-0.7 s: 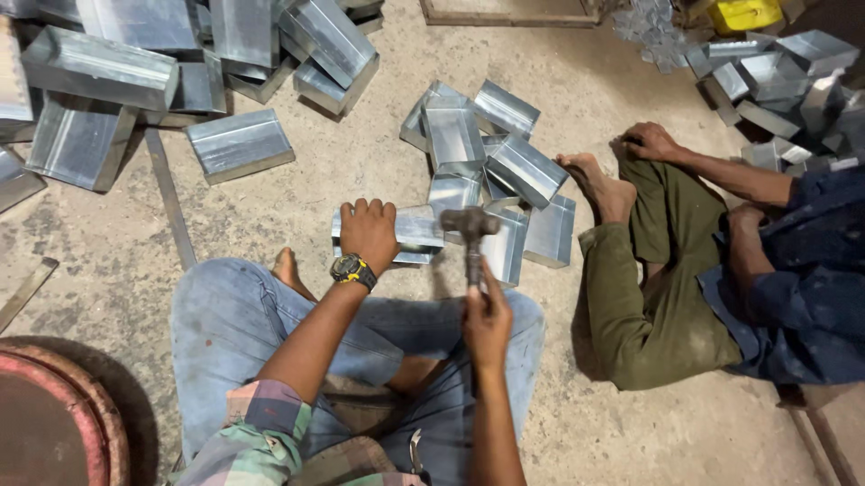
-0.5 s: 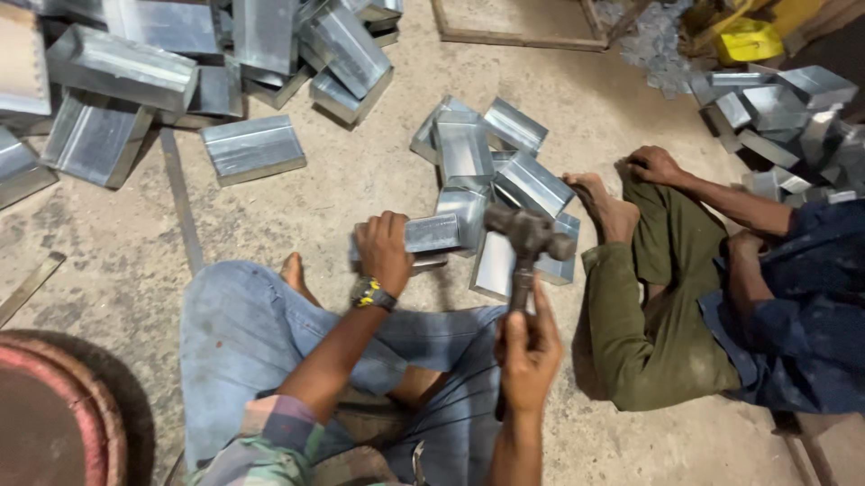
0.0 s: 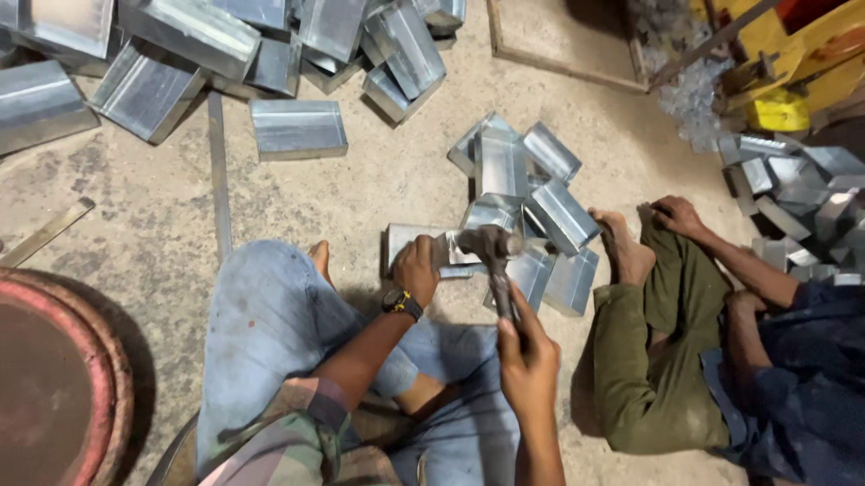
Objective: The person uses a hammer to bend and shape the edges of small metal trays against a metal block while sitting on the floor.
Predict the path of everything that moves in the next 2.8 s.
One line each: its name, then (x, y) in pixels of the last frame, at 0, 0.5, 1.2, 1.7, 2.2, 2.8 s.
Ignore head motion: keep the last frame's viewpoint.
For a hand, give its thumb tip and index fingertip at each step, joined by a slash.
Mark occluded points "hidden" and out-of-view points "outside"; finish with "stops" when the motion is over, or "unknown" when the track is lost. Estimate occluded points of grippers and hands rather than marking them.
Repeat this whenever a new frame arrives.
ball-peen hammer: (497, 275) (519, 278) (519, 286) (599, 298) (504, 254) (468, 271)
small rectangular metal tray: (449, 251) (464, 240) (450, 246) (450, 246) (449, 252) (452, 246)
left hand: (434, 265)/(430, 241) (435, 251)/(431, 224) (445, 248)/(456, 224) (410, 255)/(401, 227) stops
right hand: (503, 319)/(514, 283) (512, 321)/(531, 289) (512, 319)/(528, 293) (529, 337)/(592, 321) (493, 309)/(519, 270) (463, 306)/(478, 276)

